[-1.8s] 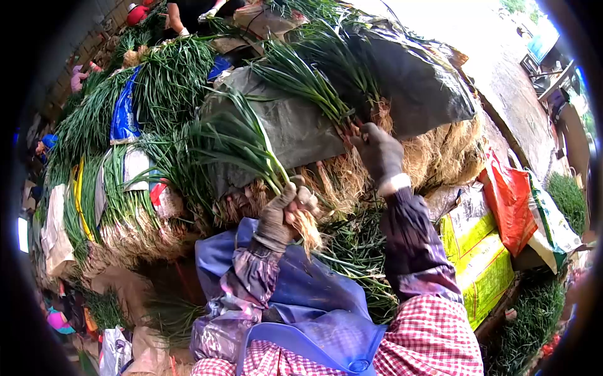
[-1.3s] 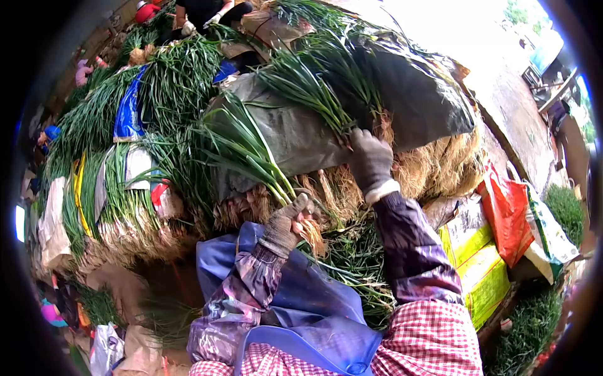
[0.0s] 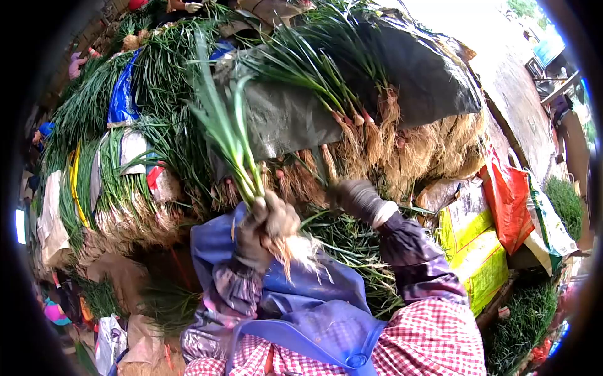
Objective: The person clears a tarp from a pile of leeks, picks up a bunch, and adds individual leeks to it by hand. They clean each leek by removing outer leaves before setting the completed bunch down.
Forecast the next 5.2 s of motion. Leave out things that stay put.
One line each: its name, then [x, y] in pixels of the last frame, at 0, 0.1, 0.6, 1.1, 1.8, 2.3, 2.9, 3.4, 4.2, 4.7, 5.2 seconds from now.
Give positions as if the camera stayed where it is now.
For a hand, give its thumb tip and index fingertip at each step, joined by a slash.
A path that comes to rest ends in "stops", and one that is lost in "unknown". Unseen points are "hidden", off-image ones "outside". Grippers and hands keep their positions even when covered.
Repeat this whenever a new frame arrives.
large bunch of leeks: [243, 169] [241, 160] [266, 158] [255, 182] [258, 153] [257, 166] [255, 157] [263, 160] [262, 170] [265, 164] [272, 173]
left hand: [257, 200]/[275, 215] [267, 173]/[287, 166] [302, 177]/[303, 175] [279, 203]/[286, 201] [289, 168]/[297, 169] [296, 194]/[300, 200] [284, 181]/[294, 176] [303, 189]/[304, 180] [271, 195]/[290, 188] [295, 193]/[308, 184] [309, 198]/[309, 193]
right hand: [332, 204]/[333, 196] [340, 176]/[338, 170] [324, 155]/[322, 159] [331, 183]/[334, 179] [326, 112]/[334, 101] [293, 146]/[299, 146] [348, 113]/[359, 110] [291, 164]/[306, 166] [314, 160]/[309, 166] [329, 137]/[334, 130] [306, 179]/[301, 180]

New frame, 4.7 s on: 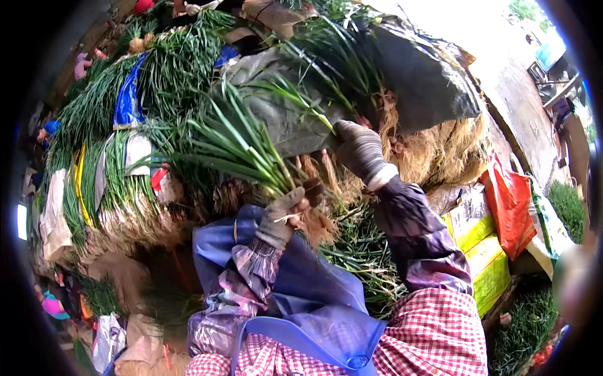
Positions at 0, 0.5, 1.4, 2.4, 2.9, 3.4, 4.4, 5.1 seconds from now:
large bunch of leeks: [266, 167] [272, 176] [258, 183] [259, 183] [253, 184] [270, 164] [262, 177] [250, 171]
left hand: [294, 195]/[307, 187] [308, 201]/[308, 196] [283, 216]/[291, 213] [282, 209]/[287, 200] [274, 210]/[277, 208] [289, 185]/[301, 179] [285, 199]/[284, 204] [258, 190]/[279, 175]
right hand: [328, 142]/[333, 135] [305, 182]/[300, 183] [331, 172]/[340, 174] [304, 177]/[301, 174] [331, 177]/[337, 178] [340, 149]/[353, 152] [308, 148]/[316, 144] [353, 226]/[358, 221]

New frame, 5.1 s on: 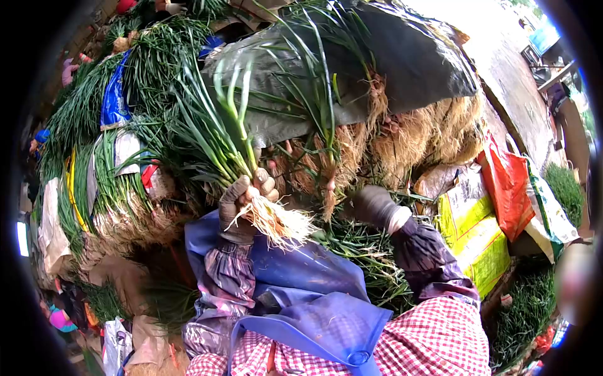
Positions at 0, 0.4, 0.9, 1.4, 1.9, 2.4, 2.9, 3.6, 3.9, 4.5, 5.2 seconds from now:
large bunch of leeks: [236, 160] [269, 172] [259, 172] [244, 157] [260, 135] [245, 158] [235, 152] [247, 175] stops
single thin leek: hidden hidden hidden hidden [343, 51] [343, 51] [343, 51] [343, 51] [343, 51] [343, 51] [334, 72]
left hand: [245, 180]/[267, 162] [299, 198]/[300, 197] [277, 202]/[285, 193] [249, 188]/[269, 164] [285, 149]/[291, 154] [257, 177]/[269, 169] [247, 166]/[263, 164] [260, 192]/[277, 190] [261, 195]/[279, 201] [265, 195]/[274, 207] [254, 195]/[275, 182]
right hand: [349, 211]/[354, 206] [304, 175]/[308, 172] [298, 161]/[294, 161] [366, 143]/[373, 135] [314, 157]/[315, 148] [317, 142]/[318, 140] [297, 137]/[304, 133] [296, 153]/[297, 151] [300, 152]/[302, 151] [299, 150]/[301, 151] [352, 90]/[360, 86]

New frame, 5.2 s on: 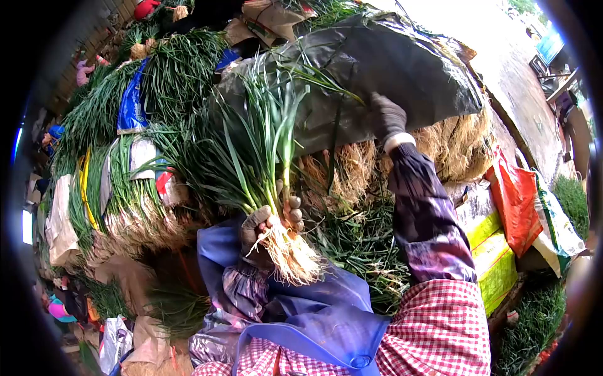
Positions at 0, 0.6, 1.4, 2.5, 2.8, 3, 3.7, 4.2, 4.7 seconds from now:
large bunch of leeks: [264, 186] [260, 189] [249, 199] [101, 342] [253, 366] [420, 325] hidden [125, 305] [97, 320]
grey tarp: [351, 85] [351, 85] [351, 85] [330, 87] [477, 113] [486, 143] [454, 267] stops
single thin leek: [344, 92] [275, 169] hidden hidden hidden hidden hidden hidden hidden
left hand: [266, 206]/[286, 196] [274, 215]/[292, 206] [273, 217]/[289, 216] [173, 244]/[186, 204] [179, 227]/[196, 193] [201, 218]/[221, 186] [193, 230]/[229, 186] [97, 322]/[97, 259] [95, 339]/[81, 295]
right hand: [362, 109]/[369, 104] [305, 162]/[308, 164] [367, 173]/[368, 177] [404, 56]/[392, 52] [542, 68]/[529, 51] [545, 113]/[540, 104] [473, 248]/[472, 248] [271, 335]/[215, 268] [197, 300]/[181, 269]

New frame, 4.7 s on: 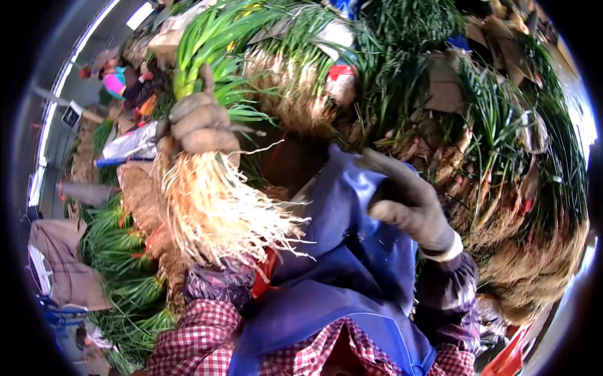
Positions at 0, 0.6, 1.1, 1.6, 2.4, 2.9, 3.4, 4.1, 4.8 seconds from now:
large bunch of leeks: [205, 108] [179, 145] [207, 158] [239, 181] [254, 178] stops
small bunch of leeks: hidden hidden hidden hidden [485, 173] [488, 171] [456, 180] [435, 151] [427, 180]
left hand: [155, 127]/[207, 63] [169, 151]/[183, 128] [214, 161]/[221, 159] [260, 194]/[261, 195] [286, 124]/[284, 115] [464, 215]/[464, 217] [434, 213]/[432, 223] [425, 185]/[417, 212] [436, 201]/[436, 215]
right hand: [375, 216]/[368, 168] [365, 160]/[362, 161] [458, 170]/[451, 175] [471, 184]/[466, 187] [484, 201]/[489, 203] [480, 197]/[477, 194] [426, 286]/[431, 276] [447, 209]/[454, 209] [465, 198]/[452, 196]

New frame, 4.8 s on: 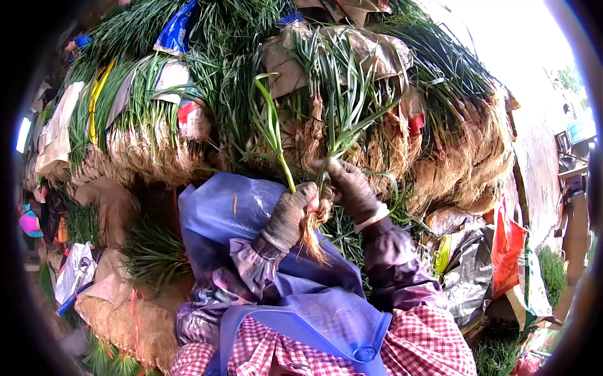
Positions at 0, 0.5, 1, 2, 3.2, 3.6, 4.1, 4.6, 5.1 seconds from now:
small bunch of leeks: [287, 169] [289, 170] [258, 154] [295, 180] [276, 152] [257, 158] [244, 149] [244, 163] [161, 151]
left hand: [308, 182]/[317, 193] [298, 184]/[307, 193] [254, 171]/[269, 189] [301, 201]/[315, 214] [296, 172]/[304, 179] [273, 183]/[286, 188] [270, 171]/[275, 165] [269, 173]/[274, 169] [132, 193]/[139, 184]
right hand: [333, 161]/[322, 166] [352, 189]/[361, 181] [352, 240]/[357, 235] [347, 228]/[346, 222] [324, 167]/[326, 161] [345, 185]/[349, 182] [322, 121]/[326, 122] [355, 242]/[356, 239] [405, 243]/[411, 244]

